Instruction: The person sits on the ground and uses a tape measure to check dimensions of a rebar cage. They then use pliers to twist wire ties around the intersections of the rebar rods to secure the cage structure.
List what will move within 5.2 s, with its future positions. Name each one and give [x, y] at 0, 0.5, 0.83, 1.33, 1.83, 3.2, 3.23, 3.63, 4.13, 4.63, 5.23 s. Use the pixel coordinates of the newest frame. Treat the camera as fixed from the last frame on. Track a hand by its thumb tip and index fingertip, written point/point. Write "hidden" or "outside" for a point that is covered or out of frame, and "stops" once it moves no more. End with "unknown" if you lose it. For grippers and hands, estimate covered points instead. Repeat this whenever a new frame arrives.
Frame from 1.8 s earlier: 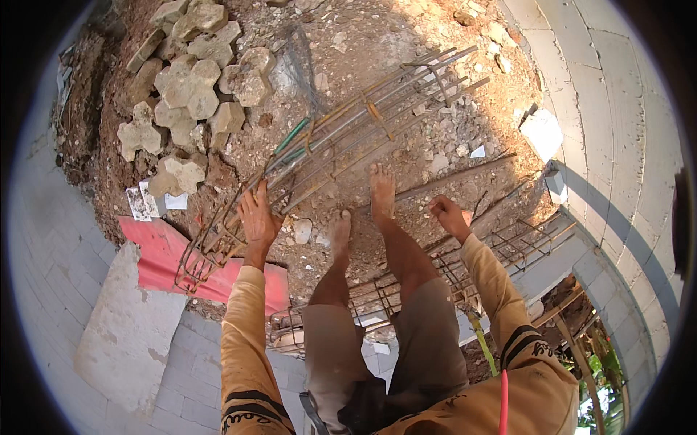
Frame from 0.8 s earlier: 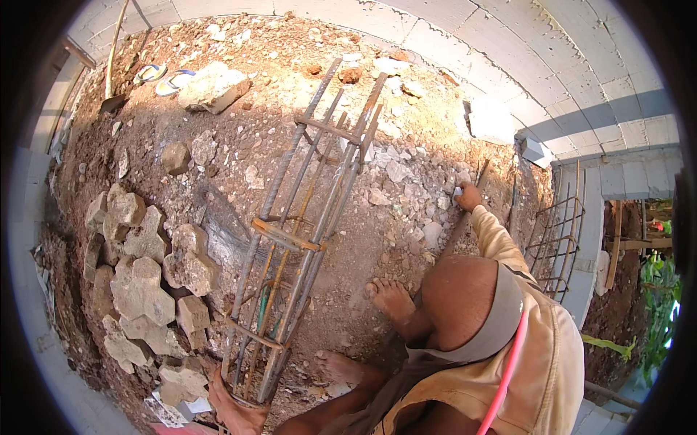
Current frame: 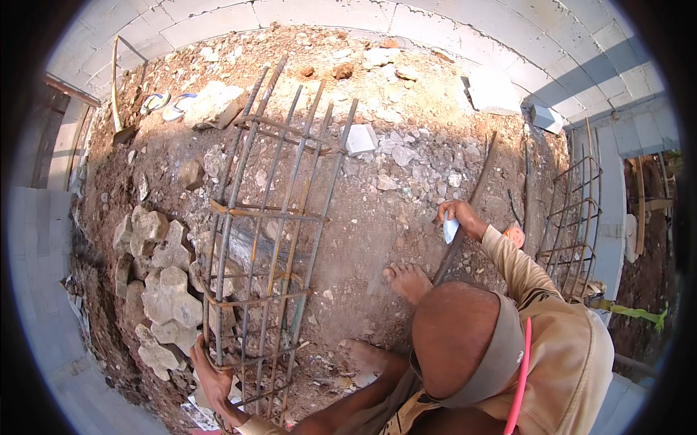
long rebar cage: [257, 291] [252, 275] [251, 273] hidden hidden [272, 281] stops
orange tape measure: [514, 236] [514, 236] [514, 236] [514, 236] [514, 236] [372, 295] [372, 310] [363, 318] [345, 334] [276, 303] [259, 254]
small pale block fragment: [450, 227] [473, 274] [476, 274] [481, 275] [481, 275] hidden hidden hidden hidden hidden hidden
rusty metal pipe: [472, 202] [472, 202] [469, 215] [474, 216] [487, 216] [453, 242] stops
right hand: [449, 217]/[442, 220] [474, 265]/[472, 263] [456, 268]/[446, 251] [458, 262]/[443, 253] [484, 247]/[473, 236] [372, 303]/[358, 289] [374, 309]/[358, 293] [376, 329]/[348, 316] [395, 233]/[371, 223] [285, 310]/[262, 300] [270, 267]/[243, 260]

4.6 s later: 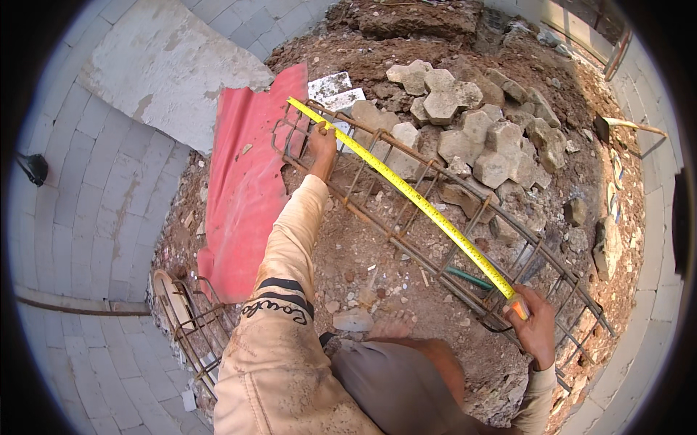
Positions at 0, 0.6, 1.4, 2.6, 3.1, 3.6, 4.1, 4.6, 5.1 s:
orange tape measure: [518, 309] [549, 304] [588, 281] [609, 323] [617, 340] [612, 337] [613, 331] [620, 321] [617, 331]
left hand: [329, 127]/[322, 124] [327, 127]/[319, 122] [352, 118]/[338, 115] [335, 118]/[329, 115] [335, 110]/[334, 110] [314, 109]/[313, 117] [319, 111]/[319, 118] [320, 120]/[321, 126] [327, 121]/[322, 121]
right hand: [507, 312]/[518, 289] [540, 313]/[549, 286] [581, 292]/[585, 267] [606, 337]/[609, 315] [609, 349]/[612, 336] [603, 347]/[611, 324] [605, 343]/[613, 321] [609, 335]/[614, 315] [613, 334]/[615, 323]

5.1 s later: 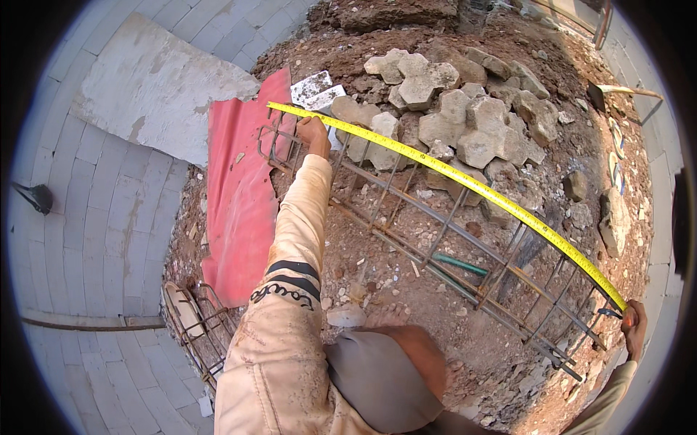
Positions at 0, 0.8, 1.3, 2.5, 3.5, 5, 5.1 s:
orange tape measure: [629, 316] [630, 315] [626, 312] [625, 312] [627, 310] [510, 374] [503, 385]
left hand: [315, 117]/[311, 117] [311, 112]/[312, 118] [307, 105]/[307, 112] [301, 105]/[301, 111] [309, 109]/[311, 116] [467, 326]/[480, 312] [456, 318]/[467, 305]
right hand: [628, 318]/[629, 305] [623, 329]/[632, 302] [621, 322]/[627, 299] [619, 325]/[627, 298] [620, 327]/[628, 300] [477, 369]/[522, 355] [475, 378]/[513, 372]

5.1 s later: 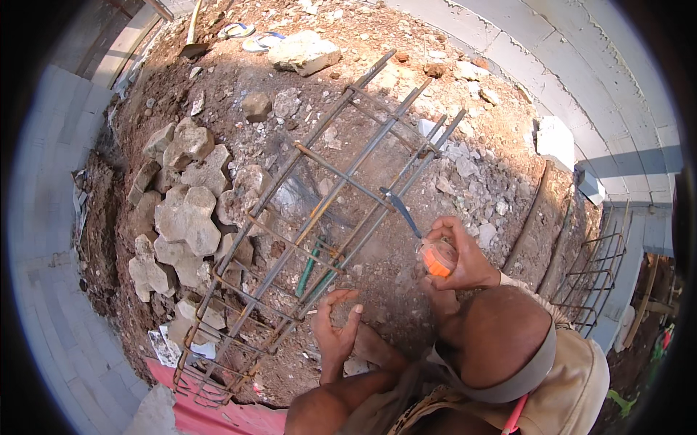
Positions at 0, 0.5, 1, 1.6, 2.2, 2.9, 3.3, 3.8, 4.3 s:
long rebar cage: [294, 246] [294, 246] [294, 246] [294, 246] [264, 296] [264, 281] [266, 285] [269, 283] [274, 270]
orange tape measure: [438, 258] [470, 243] stops
green-handled pliers: [309, 271] [309, 271] [309, 271] [309, 271] [309, 271] [309, 271] [309, 271] [366, 300] [362, 280]
left hand: [355, 303]/[342, 290] [248, 298]/[243, 291] [248, 277]/[244, 270] [290, 349]/[287, 348] [362, 213]/[340, 204] [340, 189]/[334, 195] [344, 196]/[333, 204] [348, 194]/[339, 197] [339, 203]/[328, 197]
right hand: [429, 279]/[433, 226] [468, 254]/[476, 233] [506, 287]/[508, 286] [452, 261]/[452, 258] [357, 300]/[344, 277] [359, 286]/[345, 273] [400, 286]/[386, 285] [385, 284]/[362, 301] [369, 300]/[353, 307]

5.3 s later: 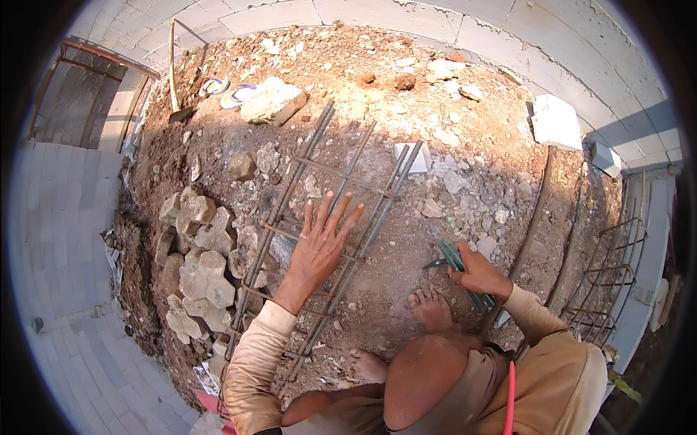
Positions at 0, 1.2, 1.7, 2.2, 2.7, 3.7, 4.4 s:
long rebar cage: [305, 266] [303, 261] [305, 265] [304, 273] [308, 271] [312, 280] [310, 273]
green-handled pliers: [460, 271] [432, 211] [460, 174] [428, 204] [425, 208] [430, 183] [412, 197]
left hand: [331, 252]/[358, 208] [332, 258]/[366, 217] [335, 258]/[367, 219] [339, 265]/[366, 224] [313, 155]/[311, 149] [316, 183]/[316, 159] [315, 177]/[315, 149]
right hand: [452, 271]/[454, 253] [439, 224]/[440, 211] [438, 205]/[442, 198] [440, 223]/[436, 210] [429, 235]/[429, 222] [444, 211]/[439, 198] [431, 213]/[425, 203]

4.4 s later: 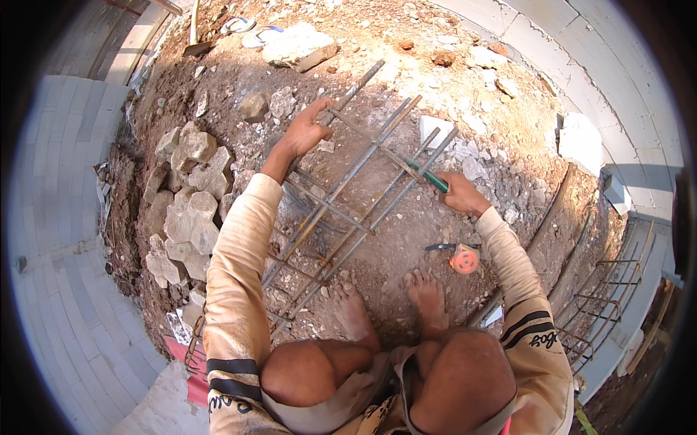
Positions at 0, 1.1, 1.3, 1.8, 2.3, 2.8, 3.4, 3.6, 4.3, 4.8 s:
long rebar cage: [303, 234] [305, 229] [307, 229] [309, 226] [308, 226] [308, 225] [305, 227] [307, 230] [269, 284] [270, 285]
green-handled pliers: [426, 175] [443, 226] [452, 219] [413, 183] [412, 184] [411, 184] [410, 188] [410, 189] [428, 165] [442, 152]
left hand: [330, 132]/[336, 104] [317, 139]/[328, 107] [317, 140]/[330, 108] [325, 137]/[329, 109] [319, 139]/[330, 107] [317, 139]/[329, 107] [324, 137]/[329, 111] [322, 138]/[329, 112] [346, 130]/[349, 111] [357, 124]/[356, 107]
right hand: [442, 196]/[437, 184] [434, 222]/[433, 223] [435, 227]/[435, 224] [418, 212]/[425, 196] [419, 213]/[426, 201] [417, 212]/[423, 194] [413, 211]/[420, 201] [414, 212]/[420, 201] [429, 197]/[431, 178] [444, 185]/[445, 169]

